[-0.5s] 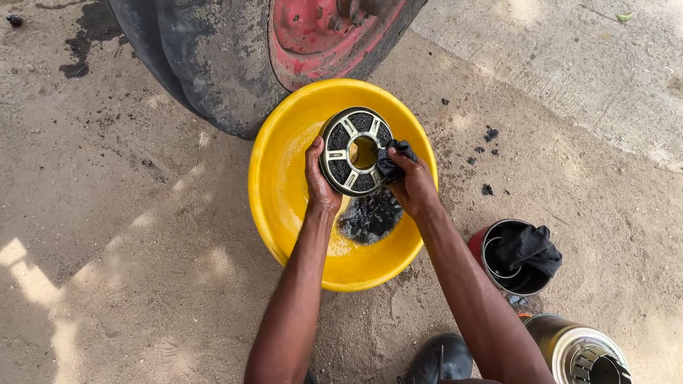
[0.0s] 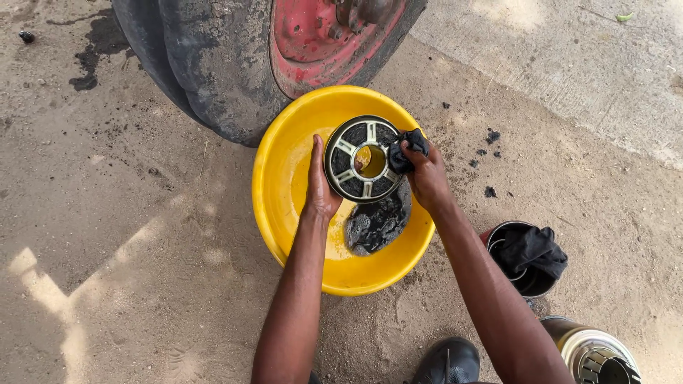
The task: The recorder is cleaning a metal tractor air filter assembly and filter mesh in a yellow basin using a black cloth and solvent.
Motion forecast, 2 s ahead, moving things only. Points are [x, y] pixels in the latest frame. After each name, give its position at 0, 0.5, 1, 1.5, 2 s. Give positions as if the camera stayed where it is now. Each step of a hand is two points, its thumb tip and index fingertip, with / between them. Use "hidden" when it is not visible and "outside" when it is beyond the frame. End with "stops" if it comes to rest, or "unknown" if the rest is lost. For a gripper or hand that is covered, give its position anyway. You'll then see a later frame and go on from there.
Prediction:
round metal mesh air filter: [365, 159] [367, 186] [355, 170] [360, 169] [364, 173]
small wet black cloth: [407, 150] [404, 153] [385, 207] [393, 164] [400, 177]
left hand: [309, 138]/[341, 131] [343, 150]/[359, 156] [326, 151]/[336, 150] [331, 156]/[342, 148] [335, 157]/[345, 151]
right hand: [406, 143]/[400, 137] [400, 148]/[393, 142] [385, 210]/[381, 195] [393, 160]/[392, 156] [397, 179]/[397, 170]

